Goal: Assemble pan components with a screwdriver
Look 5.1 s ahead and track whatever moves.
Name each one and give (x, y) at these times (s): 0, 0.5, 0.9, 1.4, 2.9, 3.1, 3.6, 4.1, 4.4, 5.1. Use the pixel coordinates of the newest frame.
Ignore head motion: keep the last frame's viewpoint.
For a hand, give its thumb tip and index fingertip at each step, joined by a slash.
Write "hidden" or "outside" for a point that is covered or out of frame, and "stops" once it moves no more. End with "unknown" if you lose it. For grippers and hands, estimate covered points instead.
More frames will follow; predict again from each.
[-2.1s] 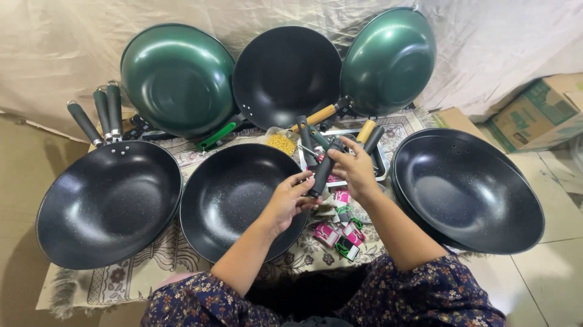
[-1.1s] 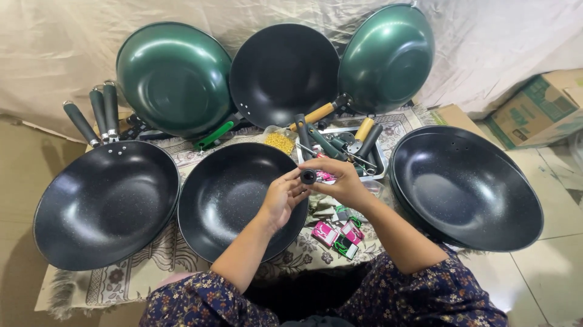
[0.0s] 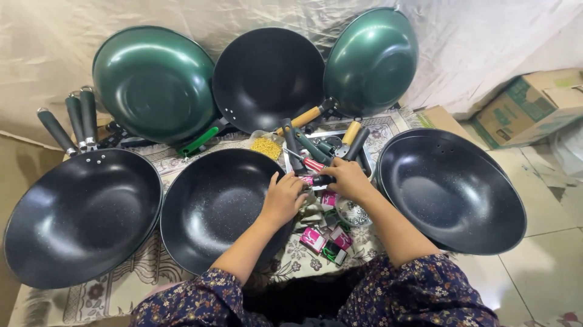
left hand: (306, 194)/(305, 184) (308, 196)/(310, 182) (307, 194)/(308, 180) (306, 194)/(308, 178) (305, 195)/(308, 176) (305, 194)/(307, 171) stops

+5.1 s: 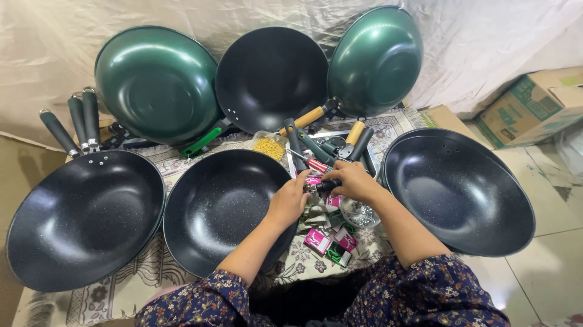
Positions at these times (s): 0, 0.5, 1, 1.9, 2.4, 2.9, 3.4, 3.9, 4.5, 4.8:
green handle end cap with long bolt and hanging ring: hidden hidden hidden hidden hidden hidden hidden (331, 150) (332, 149) (317, 144)
left hand: (307, 195)/(310, 170) (307, 195)/(311, 171) (306, 195)/(310, 170) (308, 195)/(313, 185) (307, 194)/(313, 182) (307, 196)/(311, 181) (317, 164)/(320, 153) (332, 157)/(327, 143) (339, 158)/(331, 143) (324, 147)/(314, 132)
right hand: (333, 197)/(326, 180) (329, 195)/(323, 180) (329, 192)/(321, 179) (325, 198)/(318, 175) (354, 189)/(340, 176) (357, 168)/(342, 159) (347, 157)/(342, 154) (337, 166)/(337, 159) (339, 163)/(339, 156) (331, 156)/(328, 151)

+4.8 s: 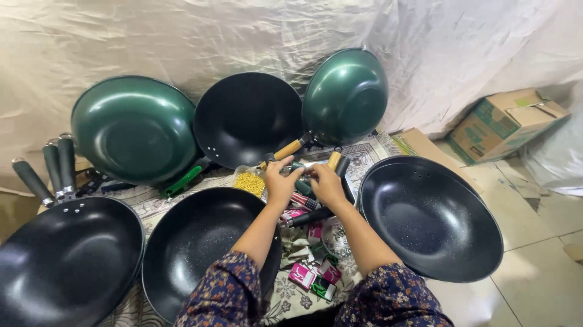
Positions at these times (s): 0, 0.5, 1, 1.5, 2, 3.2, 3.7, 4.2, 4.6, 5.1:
black tubular handle grip: (311, 216) (311, 216) (311, 216) (311, 216) (311, 216) (311, 216) (311, 216) (317, 204) (313, 205) (311, 200)
green handle end cap with long bolt and hanging ring: (296, 168) (263, 193) (268, 204) (287, 209) (283, 204) (292, 196) (326, 179) (351, 172) (352, 170) (362, 168)
left hand: (302, 170)/(292, 156) (253, 188)/(248, 182) (253, 206)/(255, 198) (285, 219)/(285, 210) (282, 215)/(278, 205) (259, 201)/(263, 201) (302, 191)/(303, 188) (318, 207)/(310, 195) (301, 219)/(297, 205) (301, 214)/(294, 203)
right hand: (310, 179)/(307, 173) (296, 191)/(295, 185) (304, 180)/(305, 172) (296, 185)/(295, 174) (277, 210)/(277, 182) (301, 191)/(298, 184) (340, 165)/(339, 169) (365, 160)/(364, 166) (368, 159)/(366, 166) (379, 156)/(375, 162)

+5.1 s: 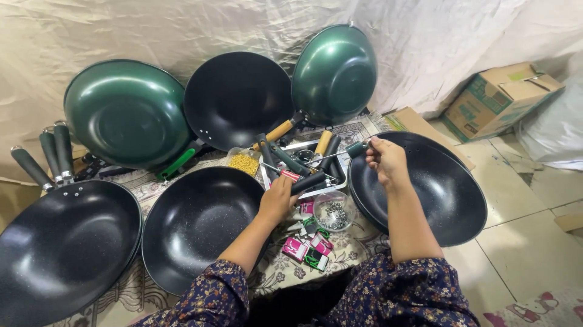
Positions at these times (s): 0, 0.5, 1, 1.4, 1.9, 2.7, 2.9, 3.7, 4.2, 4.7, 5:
black tubular handle grip: (307, 183) (299, 173) (301, 176) (302, 177) (302, 178) (304, 181) (305, 181) (306, 180) (305, 185) stops
green handle end cap with long bolt and hanging ring: (356, 149) (368, 149) (342, 159) (329, 164) (329, 164) (328, 169) (329, 169) (328, 169) (327, 175) stops
left hand: (298, 197)/(291, 186) (292, 190)/(286, 178) (294, 192)/(288, 180) (294, 193)/(288, 181) (295, 194)/(289, 182) (297, 196)/(290, 185) (296, 195)/(291, 185) (298, 194)/(291, 184) (300, 197)/(289, 184) (331, 187)/(321, 163) (329, 182)/(321, 170)
right hand: (372, 137)/(368, 142) (387, 138)/(383, 143) (361, 144)/(358, 150) (349, 149)/(342, 155) (336, 154)/(336, 156) (328, 166)/(333, 156) (339, 159)/(335, 155) (339, 164)/(338, 162) (339, 171)/(337, 169) (338, 163)/(333, 163) (339, 166)/(335, 166)

